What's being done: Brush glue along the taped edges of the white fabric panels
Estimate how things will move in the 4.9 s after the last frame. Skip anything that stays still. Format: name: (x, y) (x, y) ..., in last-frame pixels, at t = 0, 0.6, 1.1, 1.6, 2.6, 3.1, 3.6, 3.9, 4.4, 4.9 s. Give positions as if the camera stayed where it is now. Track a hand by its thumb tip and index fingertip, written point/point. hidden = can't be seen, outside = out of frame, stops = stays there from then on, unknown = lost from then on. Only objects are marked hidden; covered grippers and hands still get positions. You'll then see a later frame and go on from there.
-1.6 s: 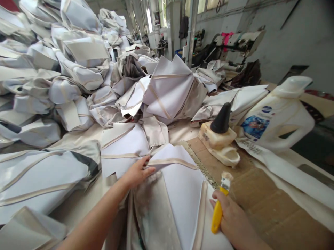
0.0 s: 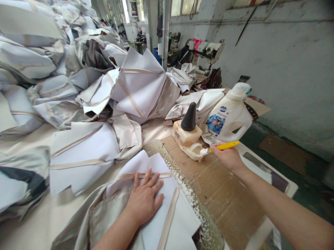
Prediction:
yellow-handled glue brush: (221, 147) (198, 150) (179, 152) (172, 154) (178, 174) (186, 184) (193, 189) (209, 218) (204, 204) (225, 230)
white and grey taped fabric bag piece: (138, 207) (136, 217) (136, 216) (136, 216) (138, 225) (138, 224) (136, 221) (135, 219) (134, 220) (133, 217)
left hand: (163, 195)/(164, 183) (163, 198)/(164, 184) (162, 197)/(163, 180) (162, 197)/(162, 180) (163, 196)/(163, 182) (163, 196)/(163, 182) (163, 196)/(164, 182) (164, 195)/(164, 182) (169, 202)/(170, 189) (182, 242)/(182, 229)

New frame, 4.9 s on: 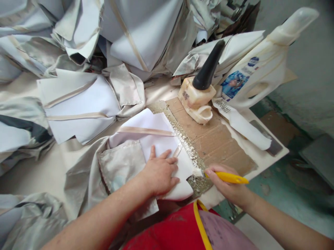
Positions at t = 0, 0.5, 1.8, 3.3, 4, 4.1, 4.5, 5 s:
yellow-handled glue brush: (221, 176) (200, 153) (175, 106) (198, 121) (162, 106) (168, 108) (178, 123) (179, 122)
left hand: (181, 183)/(181, 174) (180, 184)/(179, 177) (164, 150)/(163, 136) (161, 146)/(162, 138) stops
right hand: (207, 175)/(211, 185) (189, 152)/(187, 154) (168, 104)/(167, 109) (187, 119)/(185, 123) (157, 106)/(158, 111) (160, 109)/(162, 115) (171, 121)/(172, 127) (170, 123)/(171, 128)

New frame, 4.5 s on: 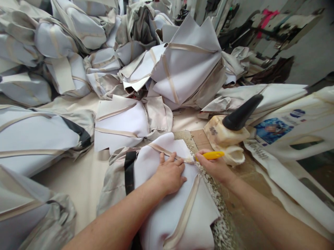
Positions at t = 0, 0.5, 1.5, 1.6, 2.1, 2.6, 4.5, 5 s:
yellow-handled glue brush: (207, 156) (208, 156) (217, 175) (222, 183) (247, 221) (220, 171) hidden hidden
white and grey taped fabric bag piece: (159, 191) (160, 193) (160, 191) (159, 191) (160, 190) (159, 192) hidden (56, 114)
right hand: (199, 153)/(199, 159) (198, 155)/(198, 159) (209, 172)/(210, 178) (212, 180)/(215, 188) (231, 213)/(235, 227) (210, 167)/(213, 175) unknown

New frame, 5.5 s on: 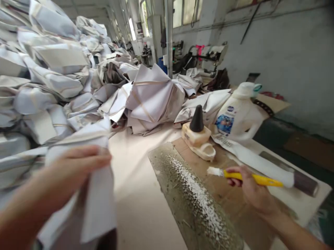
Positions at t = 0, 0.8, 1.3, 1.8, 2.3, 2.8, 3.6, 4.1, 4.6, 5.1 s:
yellow-handled glue brush: (245, 177) (224, 141) (232, 162) (241, 154) (184, 155) (180, 151) (188, 165) (192, 172) (196, 182) (198, 184)
white and grey taped fabric bag piece: (128, 170) (147, 197) (145, 208) (147, 212) (147, 211) (148, 211) (148, 217) (148, 216) (148, 215) (147, 213)
right hand: (240, 166)/(229, 171) (217, 142)/(217, 146) (222, 163)/(221, 162) (226, 152)/(227, 154) (176, 156)/(178, 160) (174, 151)/(176, 156) (180, 165)/(183, 170) (184, 172)/(186, 177) (190, 180)/(195, 187) (190, 182)/(193, 189)

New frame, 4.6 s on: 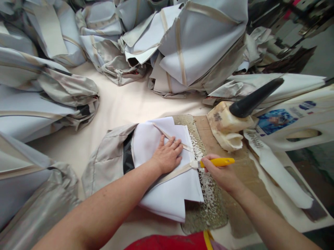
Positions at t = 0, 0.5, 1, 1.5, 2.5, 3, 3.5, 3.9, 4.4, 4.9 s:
yellow-handled glue brush: (213, 162) (214, 165) (228, 170) (221, 210) (257, 218) (322, 225) (260, 169) (231, 143) (201, 117) (215, 135)
white and grey taped fabric bag piece: (145, 167) (144, 165) (145, 164) (144, 164) (145, 173) (151, 170) (157, 168) (161, 166) (160, 163) (158, 167)
left hand: (181, 157)/(183, 147) (182, 157)/(184, 147) (182, 158)/(184, 147) (188, 175)/(185, 148) (158, 209)/(165, 195) unknown
right hand: (207, 159)/(208, 166) (205, 160)/(205, 166) (215, 164)/(214, 171) (209, 200)/(209, 211) (240, 202)/(233, 209) (299, 206)/(283, 199) unknown

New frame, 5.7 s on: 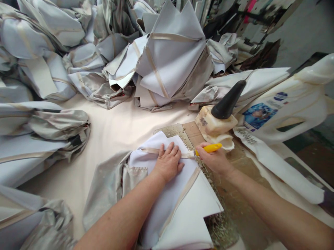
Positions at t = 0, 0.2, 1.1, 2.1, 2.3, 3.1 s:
yellow-handled glue brush: (206, 149) (209, 158) (218, 170) (223, 178) (232, 202) (260, 210)
white and grey taped fabric bag piece: (154, 192) (153, 192) (152, 191) (151, 189) (149, 188) (149, 195)
left hand: (183, 164)/(182, 153) (183, 164)/(182, 153) (183, 164)/(182, 153) (184, 164)/(183, 153) (183, 163)/(183, 152) (178, 235)/(182, 214)
right hand: (196, 149)/(199, 157) (201, 157)/(205, 166) (209, 167)/(212, 176) (214, 174)/(214, 182) (218, 195)/(221, 206) (238, 198)/(234, 202)

